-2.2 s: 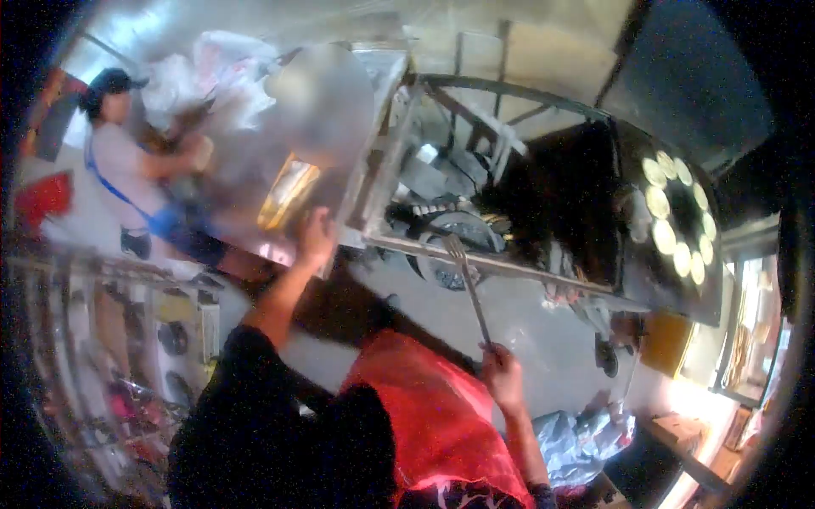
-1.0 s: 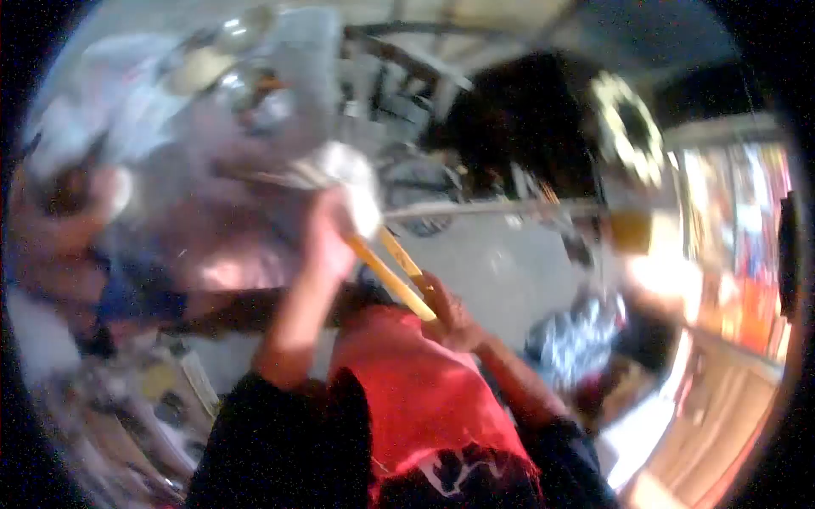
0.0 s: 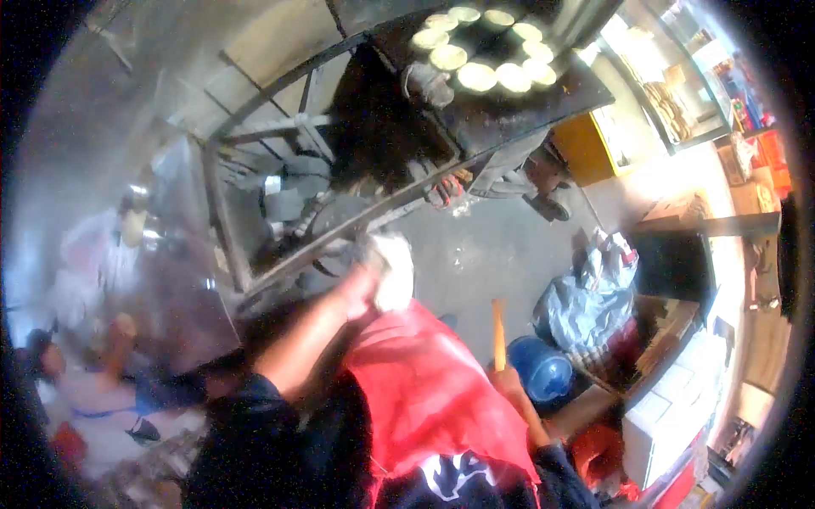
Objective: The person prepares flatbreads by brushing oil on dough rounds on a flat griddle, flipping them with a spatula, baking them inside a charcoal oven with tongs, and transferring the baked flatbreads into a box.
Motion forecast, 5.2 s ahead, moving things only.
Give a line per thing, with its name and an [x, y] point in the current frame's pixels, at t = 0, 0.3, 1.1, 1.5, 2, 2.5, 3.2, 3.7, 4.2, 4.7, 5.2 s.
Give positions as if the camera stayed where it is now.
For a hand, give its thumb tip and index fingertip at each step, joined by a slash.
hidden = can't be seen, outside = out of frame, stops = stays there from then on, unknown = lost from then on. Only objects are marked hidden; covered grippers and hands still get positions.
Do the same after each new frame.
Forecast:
wooden tongs: [499, 341] [498, 332] [457, 335] [446, 323] [470, 262] [526, 221] [577, 121] [563, 55] [523, 21] [503, 29] [508, 19]
white cloth: [392, 270] [407, 263] [450, 85] [443, 85] [369, 112] [287, 160] hidden hidden hidden hidden hidden
black sliding griddle plate: [490, 70] [490, 70] [482, 74] [477, 71] [428, 90] [362, 130] [328, 145] stops
left hand: [372, 263]/[388, 259] [405, 277]/[419, 270] [438, 82]/[442, 81] [430, 84]/[431, 86] [356, 119]/[358, 114] [274, 171]/[276, 161] [370, 322]/[360, 322] [401, 283]/[395, 277] [437, 297]/[435, 292] [471, 295]/[465, 292] [455, 285]/[448, 283]
right hand: [491, 371]/[492, 375] [478, 372]/[484, 374] [434, 366]/[438, 373] [419, 353]/[430, 360] [453, 285]/[463, 305] [513, 247]/[512, 262] [580, 163]/[580, 160] [583, 86]/[585, 81] [536, 32]/[534, 24] [517, 38]/[508, 34] [511, 20]/[510, 27]

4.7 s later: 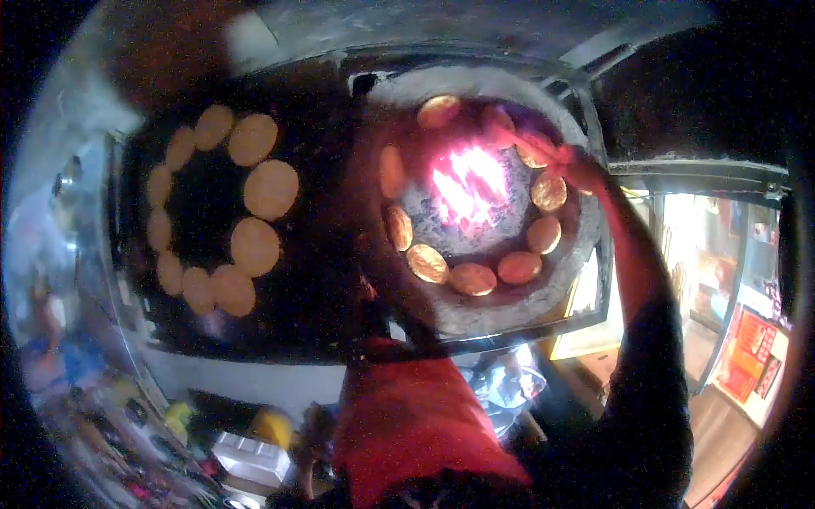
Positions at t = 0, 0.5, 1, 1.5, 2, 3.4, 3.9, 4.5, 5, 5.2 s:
wooden tongs: [537, 148] [547, 167] [572, 181] [556, 182] [566, 194] [542, 249] [593, 225] [562, 250] [572, 239] [581, 245]
browned flatbread: [548, 192] [548, 192] [548, 192] [548, 192] [548, 192] [530, 189] [548, 178] stops
browned flatbread: [544, 234] [544, 234] [544, 234] [544, 234] [544, 234] [544, 234] [544, 234] [544, 234] [539, 233] [543, 218]
left hand: [324, 422]/[322, 415] [317, 405]/[312, 398] [324, 401]/[318, 392] [325, 403]/[318, 387] [323, 402]/[315, 392] [306, 422]/[310, 409] [307, 402]/[307, 390] [325, 399]/[325, 389] [321, 388]/[325, 383] [323, 386]/[326, 386]
right hand: [549, 170]/[543, 150] [555, 164]/[546, 162] [578, 211]/[592, 204] [558, 208]/[559, 208] [567, 209]/[559, 205] [550, 254]/[538, 250] [584, 263]/[580, 251] [591, 253]/[585, 231] [594, 248]/[591, 231] [599, 268]/[604, 250]

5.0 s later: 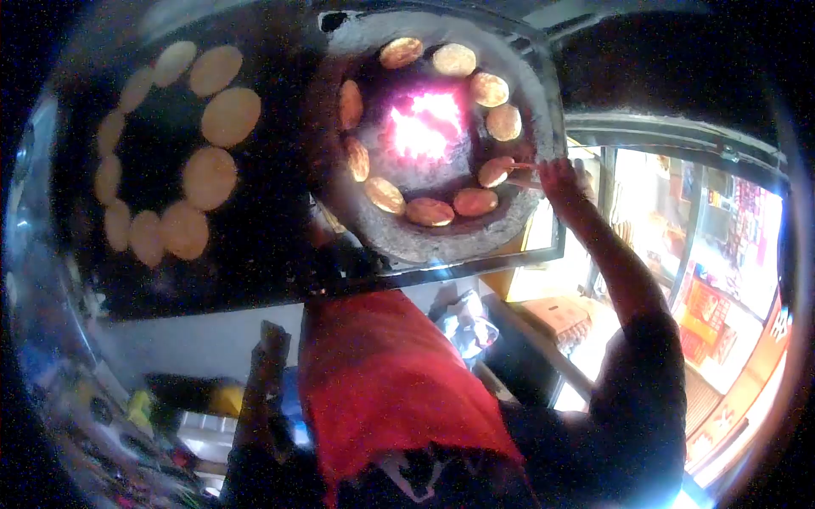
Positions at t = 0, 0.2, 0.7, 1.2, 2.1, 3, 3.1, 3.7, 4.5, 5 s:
wooden tongs: [530, 174] [538, 180] [540, 193] [506, 214] [531, 225] [488, 222] [494, 227] [500, 236] [430, 217] [452, 250]
browned flatbread: [429, 211] [429, 211] [429, 211] [429, 211] [429, 211] [442, 194] [452, 196] [445, 209] stops
browned flatbread: [383, 195] [383, 195] [383, 195] [383, 195] [383, 195] [383, 195] [383, 195] [383, 195] [390, 198] [407, 201]
right hand: [552, 184]/[548, 167] [557, 202]/[561, 187] [554, 224]/[560, 232] [534, 222]/[536, 206] [541, 244]/[548, 261] [517, 249]/[517, 232] [513, 260]/[515, 252] [527, 277]/[528, 266] [489, 253]/[491, 237] [468, 271]/[462, 279]

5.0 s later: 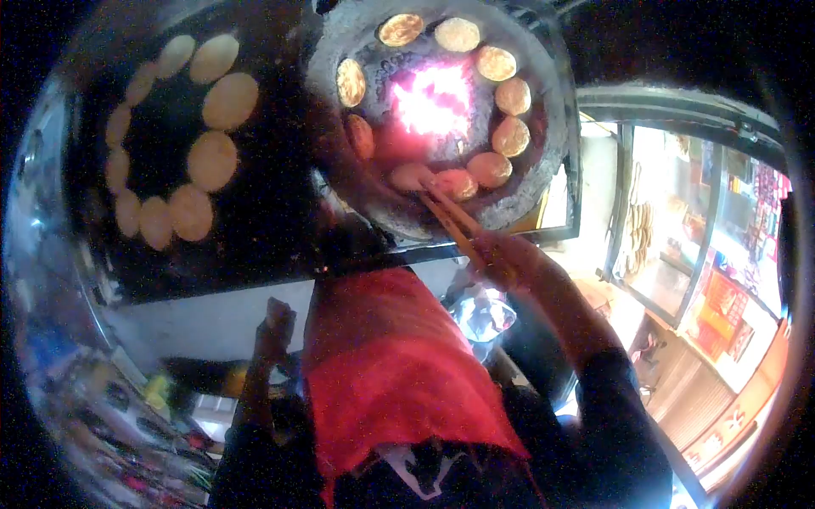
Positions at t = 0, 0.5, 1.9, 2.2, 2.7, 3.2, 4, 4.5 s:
wooden tongs: [458, 227] [415, 206] [423, 215] [405, 178] [388, 127] [380, 173] [534, 313] [508, 323]
browned flatbread: [350, 83] [350, 83] [350, 83] [350, 83] [375, 84] [351, 89] stops
left hand: [288, 317]/[288, 315] [278, 300]/[285, 304] [276, 312]/[275, 314] [272, 306]/[274, 306] [260, 317]/[261, 309] [280, 312]/[283, 318] [395, 40]/[405, 22] [403, 42]/[420, 23]
right hand: [474, 248]/[470, 257] [440, 245]/[456, 223] [450, 229]/[435, 241] [402, 213]/[416, 192] [383, 158]/[386, 155] [401, 187]/[364, 200] [486, 334]/[488, 332] [464, 341]/[468, 340]

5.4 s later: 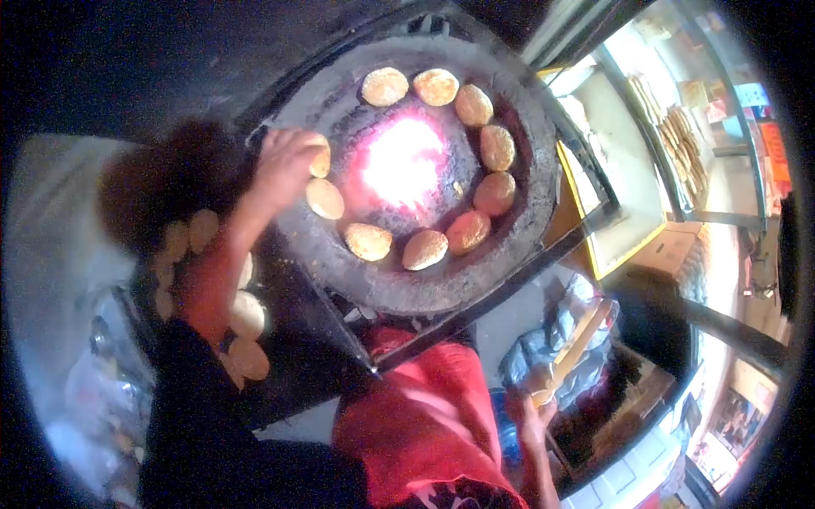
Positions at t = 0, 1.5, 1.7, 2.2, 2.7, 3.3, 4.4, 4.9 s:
wooden tongs: [572, 351] hidden hidden hidden hidden hidden [492, 404] [353, 414]
white cloth: hidden [242, 413] [201, 400] [188, 387] [200, 382] [260, 316] [322, 372] [382, 467]
black sliding griddle plate: [255, 305] [255, 305] [240, 294] [244, 294] [277, 271] [397, 183] [398, 160] [398, 160]
left hand: [309, 165]/[319, 154] [233, 422]/[233, 415] [179, 389]/[179, 389] [178, 369]/[180, 368] [191, 366]/[195, 354] [233, 275]/[257, 266] [287, 375]/[318, 357] [388, 491]/[391, 472]
right hand: [522, 401]/[534, 385] [523, 438]/[527, 433] [513, 441]/[518, 435] [475, 438]/[482, 434] [502, 413]/[505, 414] [504, 406]/[505, 408] [479, 448]/[477, 450] [389, 508]/[395, 470]

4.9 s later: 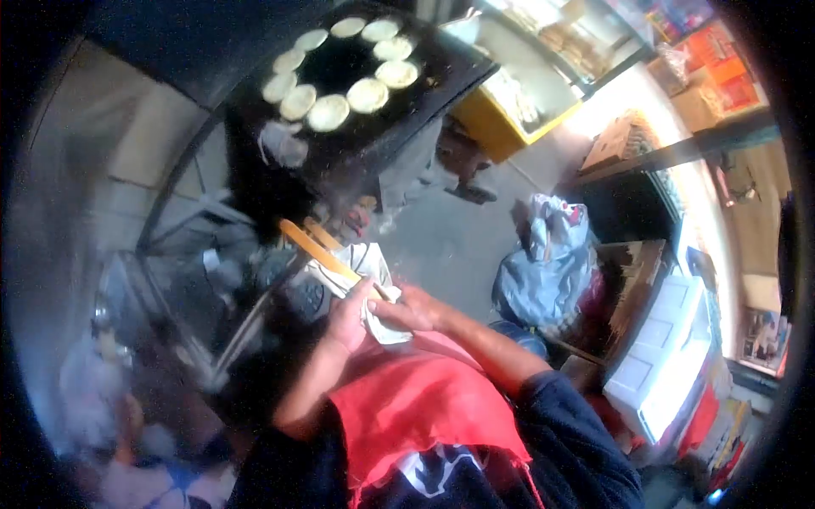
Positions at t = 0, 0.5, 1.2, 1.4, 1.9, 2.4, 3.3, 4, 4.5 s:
wooden tongs: [334, 255] [290, 362] [174, 395] [170, 389] [167, 385] [166, 399] [178, 394] stops
white cloth: [364, 285] [311, 367] [183, 397] [176, 397] [172, 400] [177, 406] [182, 410] stops
steel oil bowl: hidden hidden [131, 351] [131, 351] [131, 351] [131, 351] [131, 351] [122, 338] [230, 342]
orange-handled oil brush: hidden hidden [128, 351] [128, 351] [128, 351] [128, 351] [128, 351] [132, 336] [229, 359]
left hand: [368, 281]/[370, 268] [314, 378]/[309, 372] [188, 410]/[174, 396] [182, 406]/[162, 397] [181, 398]/[165, 387] [180, 412]/[172, 404] [147, 372]/[152, 366] [134, 357]/[135, 349] [222, 362]/[231, 352]
right hand: [373, 305]/[377, 280] [468, 348]/[468, 340] [363, 380]/[368, 384] [358, 368]/[361, 369] [368, 393]/[374, 383] [344, 384]/[351, 378] [365, 391]/[368, 382] [332, 394]/[339, 382] [250, 411]/[232, 387]

